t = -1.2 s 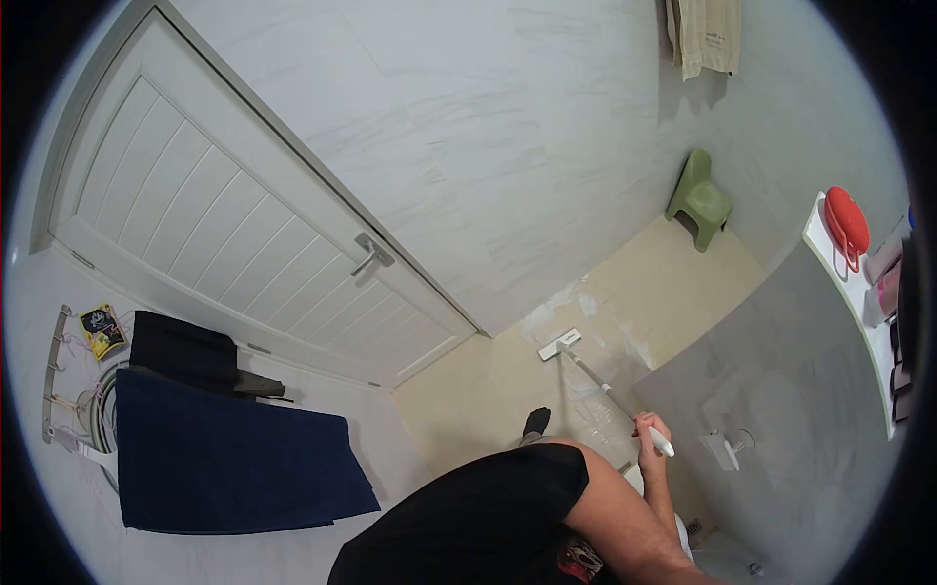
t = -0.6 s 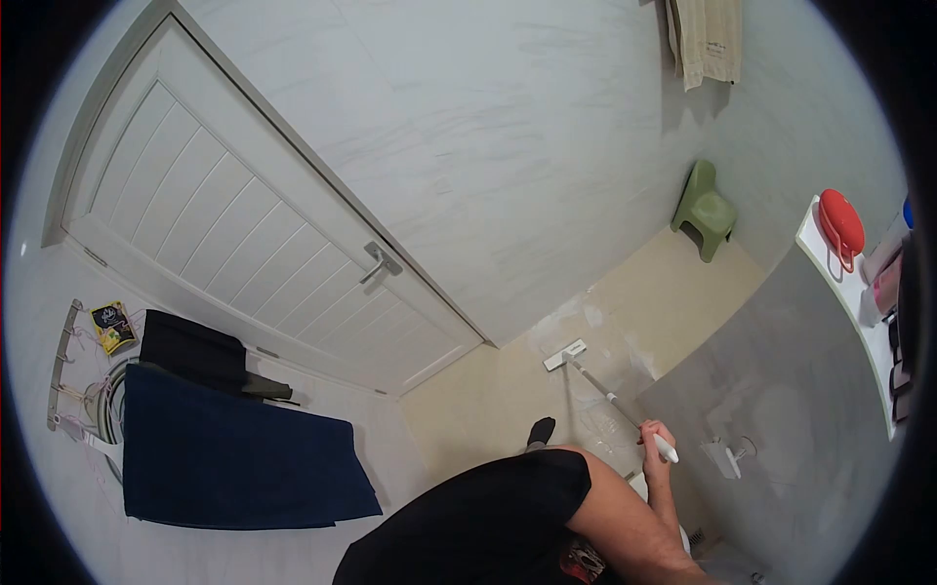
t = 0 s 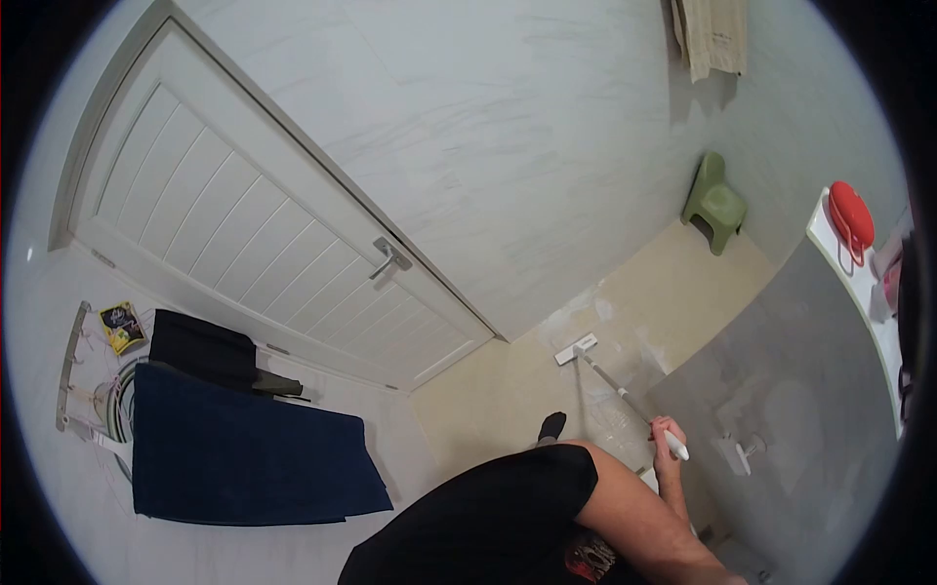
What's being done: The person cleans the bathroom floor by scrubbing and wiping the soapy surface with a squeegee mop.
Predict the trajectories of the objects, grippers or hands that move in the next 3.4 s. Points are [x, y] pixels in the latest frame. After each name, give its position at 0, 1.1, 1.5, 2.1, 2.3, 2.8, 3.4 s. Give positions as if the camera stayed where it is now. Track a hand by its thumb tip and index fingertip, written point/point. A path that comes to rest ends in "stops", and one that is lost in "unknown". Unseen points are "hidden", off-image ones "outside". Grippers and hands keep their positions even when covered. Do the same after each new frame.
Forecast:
white long-handled squeegee mop: [619, 390] [574, 351] [576, 337] [555, 321] [553, 337] [556, 364] [557, 369]
right hand: [655, 421]/[655, 433] [571, 402]/[576, 405] [570, 380]/[579, 380] [536, 372]/[543, 378] [540, 381]/[548, 386] [550, 423]/[555, 426] [555, 425]/[561, 430]

